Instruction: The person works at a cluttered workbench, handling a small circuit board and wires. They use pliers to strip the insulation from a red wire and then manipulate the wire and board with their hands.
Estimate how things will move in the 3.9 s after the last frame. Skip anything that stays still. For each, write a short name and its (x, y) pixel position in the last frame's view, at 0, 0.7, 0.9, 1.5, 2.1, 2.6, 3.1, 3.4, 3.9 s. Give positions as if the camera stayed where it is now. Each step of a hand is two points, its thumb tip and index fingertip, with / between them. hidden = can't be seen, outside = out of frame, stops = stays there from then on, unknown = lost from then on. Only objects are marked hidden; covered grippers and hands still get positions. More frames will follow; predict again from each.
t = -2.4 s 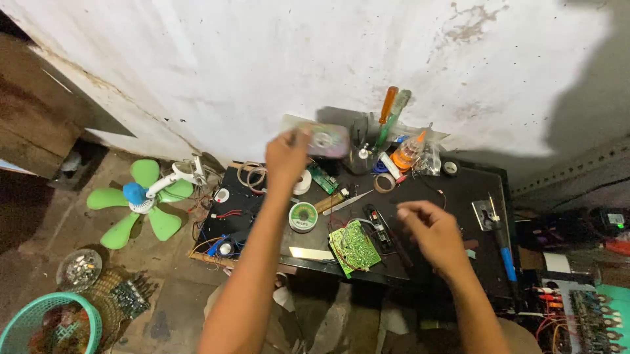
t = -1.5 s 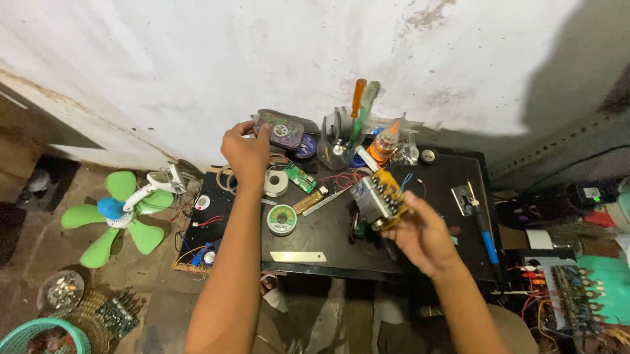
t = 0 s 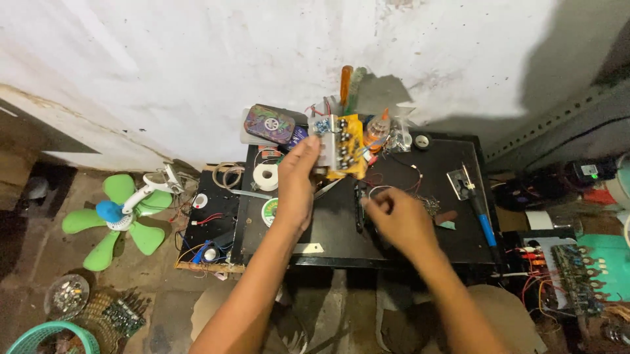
yellow circuit board with metal heatsink: (338, 146) (293, 163) (286, 171) (337, 179) (346, 191) (352, 193) (364, 195) (363, 198) (368, 229)
black module with white ribbon cable: (360, 206) (366, 192) (384, 176) (417, 179) (412, 174) (413, 175) (390, 179) (375, 196) (411, 178)
left hand: (317, 139)/(326, 137) (270, 133)/(307, 130) (271, 136)/(317, 142) (328, 162)/(337, 151) (344, 167)/(351, 164) (357, 175)/(356, 166) (370, 171)/(363, 166) (364, 166)/(368, 168) (381, 208)/(370, 207)
right hand: (365, 206)/(376, 204) (374, 205)/(384, 203) (387, 189)/(401, 182) (400, 178)/(421, 175) (408, 177)/(424, 177) (408, 178)/(420, 179) (388, 195)/(402, 172) (367, 211)/(379, 188) (404, 189)/(420, 176)

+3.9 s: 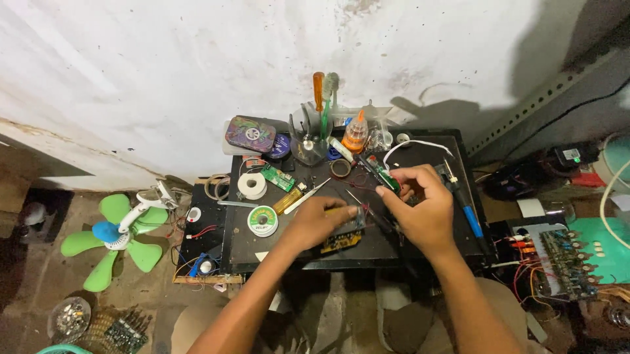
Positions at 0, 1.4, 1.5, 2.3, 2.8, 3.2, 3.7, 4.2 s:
yellow circuit board with metal heatsink: (344, 230) (338, 242) stops
black module with white ribbon cable: (382, 177) (357, 189) (359, 193) (358, 201) (355, 200) (353, 197) stops
left hand: (358, 209)/(350, 208) (353, 194)/(348, 177) (358, 199)/(351, 179) (363, 206)/(358, 187) (359, 206)/(351, 185) (357, 202)/(346, 184) (357, 202)/(349, 184) (351, 195)/(348, 181)
right hand: (379, 188)/(394, 174) (358, 196)/(364, 187) (363, 194)/(365, 190) (367, 196)/(368, 196) (364, 195)/(363, 195) (360, 192)/(359, 194) stops

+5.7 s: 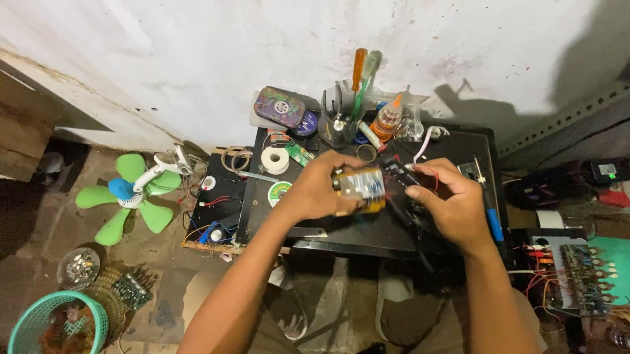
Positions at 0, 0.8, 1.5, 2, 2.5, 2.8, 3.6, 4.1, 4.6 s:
yellow circuit board with metal heatsink: (360, 189) (357, 189) (323, 159) (197, 101) (207, 188) (215, 187) (218, 192) stops
black module with white ribbon cable: (403, 177) (377, 208) (376, 182) (218, 129) (212, 199) (222, 199) (218, 204) stops
left hand: (353, 205)/(356, 165) (369, 193)/(375, 181) (337, 174)/(335, 143) (185, 102)/(177, 92) (207, 185)/(191, 186) (223, 191)/(209, 198) (177, 193)/(175, 193) (232, 229)/(234, 214) (221, 229)/(215, 220)
right hand: (405, 189)/(412, 173) (385, 220)/(388, 162) (366, 191)/(382, 144) (435, 185)/(450, 141) (398, 188)/(406, 155) (384, 194)/(383, 164) (391, 188)/(390, 175) (423, 195)/(420, 185) (415, 199)/(412, 191)

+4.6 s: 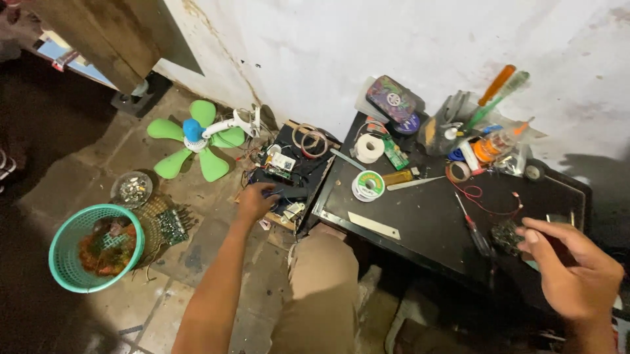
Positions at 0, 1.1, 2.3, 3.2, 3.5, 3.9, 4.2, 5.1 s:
ball of steel wool: (506, 236) hidden (511, 232) (521, 157) (464, 101) (470, 110) stops
left hand: (279, 196)/(275, 186) (284, 189)/(276, 179) (455, 174)/(492, 148) (449, 119)/(454, 104) (452, 113)/(454, 98) (457, 116)/(461, 101) (471, 120)/(476, 105) (472, 139)/(480, 128)
right hand: (530, 230)/(526, 221) (497, 226)/(493, 216) (522, 261)/(530, 260) (533, 166)/(548, 156) (476, 114)/(488, 95) (538, 181)/(535, 179) (518, 208)/(524, 216) (526, 197)/(524, 192)

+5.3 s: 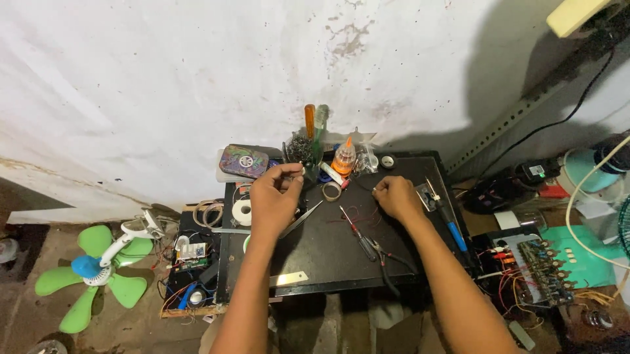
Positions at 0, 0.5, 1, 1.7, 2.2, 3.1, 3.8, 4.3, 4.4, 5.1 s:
thin red wire: (362, 213) (369, 206) (375, 188) (403, 180) (391, 206) (357, 223) (352, 233) (354, 198) (355, 198) (401, 181)
left hand: (297, 179)/(299, 168) (352, 189)/(351, 184) (363, 200)/(367, 196) (350, 201)/(354, 210) (334, 202)/(336, 193) (353, 198)/(352, 189) (353, 200)/(356, 198) (352, 197)/(354, 197) (352, 200)/(356, 198) (324, 216)/(333, 223)
right hand: (383, 192)/(378, 193) (370, 187)/(371, 181) (395, 166)/(393, 162) (459, 151)/(458, 154) (393, 171)/(395, 167) (366, 185)/(363, 180) (365, 186)/(358, 188) (363, 190)/(355, 190) (367, 187)/(360, 187) (477, 150)/(474, 149)

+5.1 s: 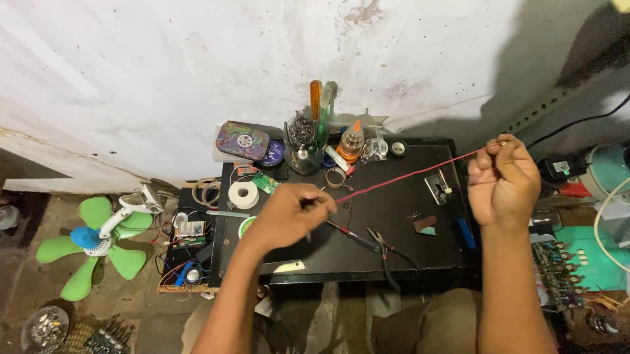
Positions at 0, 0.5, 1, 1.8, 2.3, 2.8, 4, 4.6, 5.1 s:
thin red wire: (413, 173) (413, 166) (366, 192) (347, 197) (340, 198) (338, 205) (319, 185) (309, 193) (316, 195)
left hand: (325, 206)/(335, 215) (298, 163)/(302, 150) (363, 192)/(367, 192) (338, 174)/(345, 199) (325, 170)/(334, 197) (328, 180)/(335, 210) (314, 167)/(320, 191) (271, 161)/(289, 184) (285, 163)/(303, 186)
right hand: (503, 143)/(500, 141) (448, 163)/(440, 158) (374, 198)/(367, 187) (356, 210)/(352, 205) (356, 210)/(352, 215) (351, 221)/(348, 224) (330, 216)/(333, 225) (338, 212)/(335, 212) (351, 206)/(346, 203)

